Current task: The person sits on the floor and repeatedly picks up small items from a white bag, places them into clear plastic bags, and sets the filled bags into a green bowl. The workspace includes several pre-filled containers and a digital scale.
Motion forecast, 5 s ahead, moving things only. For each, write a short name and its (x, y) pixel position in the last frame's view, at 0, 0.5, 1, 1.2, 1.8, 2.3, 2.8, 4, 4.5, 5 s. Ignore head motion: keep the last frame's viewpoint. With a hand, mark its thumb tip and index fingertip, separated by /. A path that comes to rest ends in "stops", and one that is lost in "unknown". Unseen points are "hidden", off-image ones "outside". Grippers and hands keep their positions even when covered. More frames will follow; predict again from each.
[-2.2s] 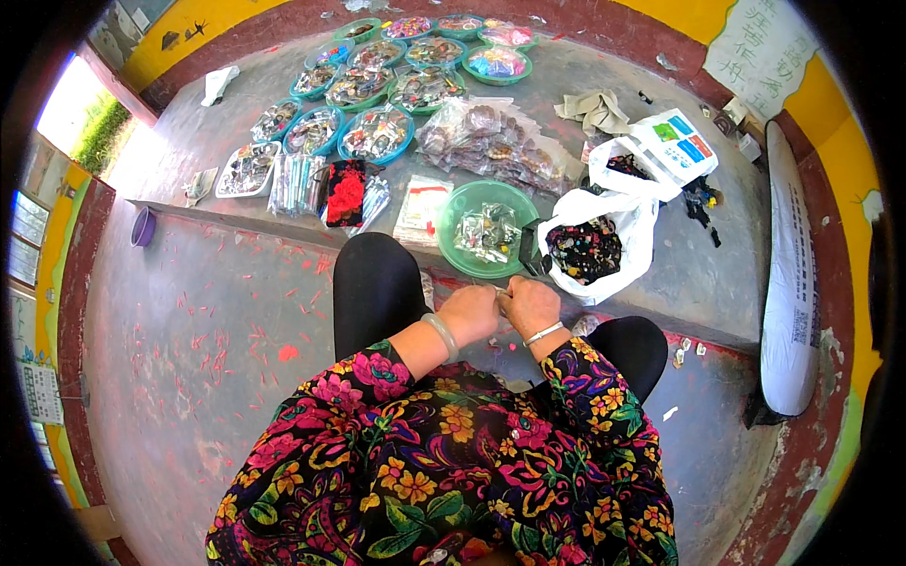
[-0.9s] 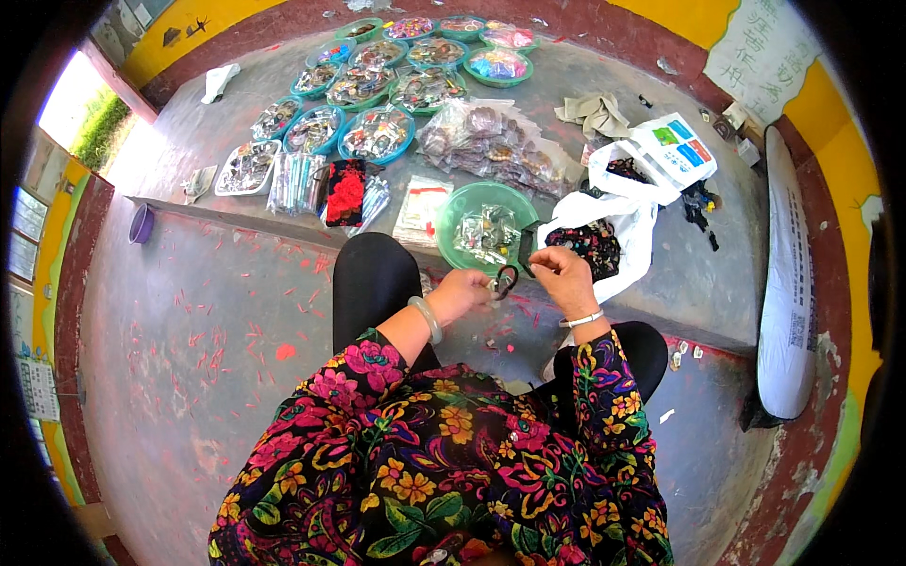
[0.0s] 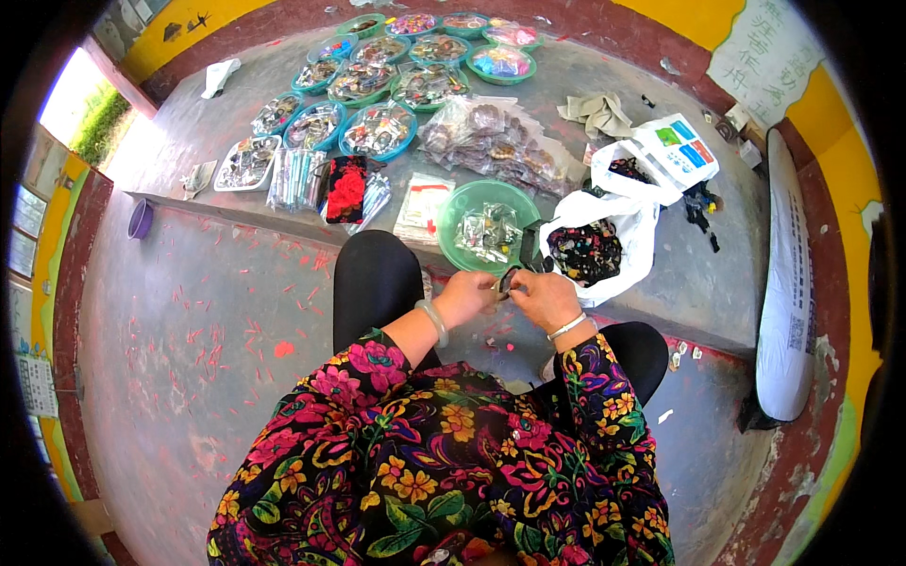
black hair tie with charm: (505, 282) (506, 285) (506, 292) (508, 293) (510, 291) (512, 278) (510, 290) (511, 292) (512, 298) (510, 300)
right hand: (516, 291)/(520, 288) (515, 292)/(519, 291) (520, 299)/(517, 296) (521, 301)/(519, 298) (524, 296)/(527, 291) (537, 270)/(540, 257) (521, 281)/(521, 282) (528, 285)/(528, 278) (526, 290)/(522, 282) (522, 294)/(513, 285)

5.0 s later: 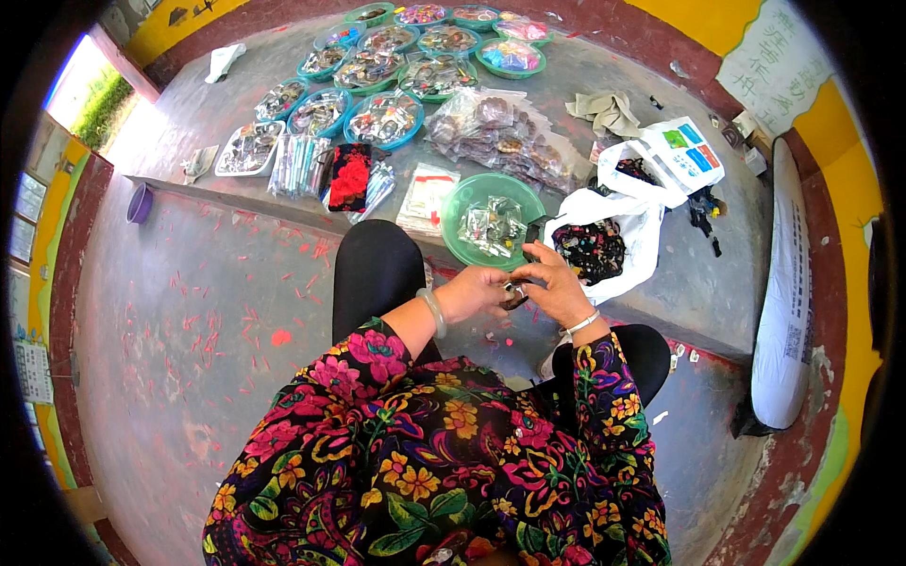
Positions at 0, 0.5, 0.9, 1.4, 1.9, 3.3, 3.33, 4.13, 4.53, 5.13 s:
left hand: (512, 296)/(525, 285) (512, 293)/(526, 286) (509, 280)/(521, 276) (508, 277)/(519, 276) (511, 282)/(521, 285) (508, 272)/(519, 274) (507, 270)/(517, 272) (511, 287)/(518, 282) (515, 290)/(524, 275) (514, 296)/(524, 280)
right hand: (526, 290)/(518, 280) (525, 297)/(516, 287) (529, 282)/(529, 274) (523, 286)/(518, 278) (528, 300)/(508, 299) (521, 301)/(519, 298) (522, 297)/(521, 295) (528, 283)/(525, 264) (526, 284)/(521, 259) (522, 289)/(519, 276)

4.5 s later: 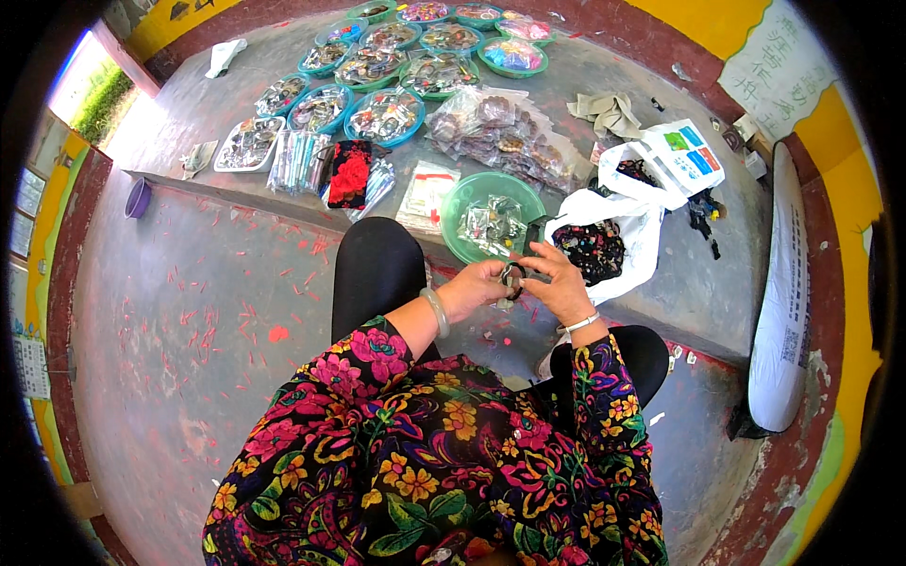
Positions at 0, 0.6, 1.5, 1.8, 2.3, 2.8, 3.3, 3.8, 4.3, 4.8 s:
small clear plastic bag: (510, 277) (512, 278) (513, 271) (512, 271) (512, 275) (512, 266) (512, 260) (514, 258) (517, 261) (515, 266)
left hand: (515, 290)/(524, 275) (514, 295)/(524, 280) (508, 269)/(518, 264) (507, 266)/(517, 259) (505, 269)/(511, 269) (501, 258)/(507, 260) (496, 253)/(501, 256) (501, 255)/(510, 251) (500, 252)/(513, 249) (499, 257)/(512, 256)
right hand: (526, 284)/(521, 259) (522, 289)/(519, 276) (517, 268)/(522, 262) (519, 271)/(521, 267) (523, 270)/(521, 267) (520, 267)/(520, 265) (524, 257)/(522, 259) (525, 259)/(524, 254) (531, 258)/(527, 257) (533, 259)/(529, 258)

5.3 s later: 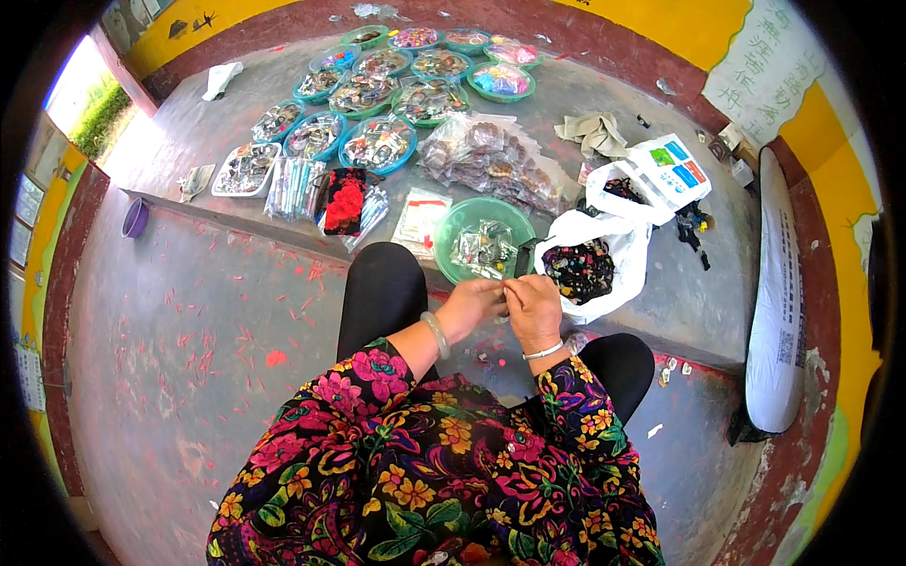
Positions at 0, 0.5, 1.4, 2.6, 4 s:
left hand: (502, 290)/(513, 290) (502, 302)/(509, 300) (503, 303)/(510, 297) (504, 299)/(512, 295) (488, 280)/(499, 276)
right hand: (512, 289)/(511, 283) (510, 296)/(513, 297) (510, 299)/(513, 298) (519, 294)/(522, 294) (545, 279)/(545, 279)

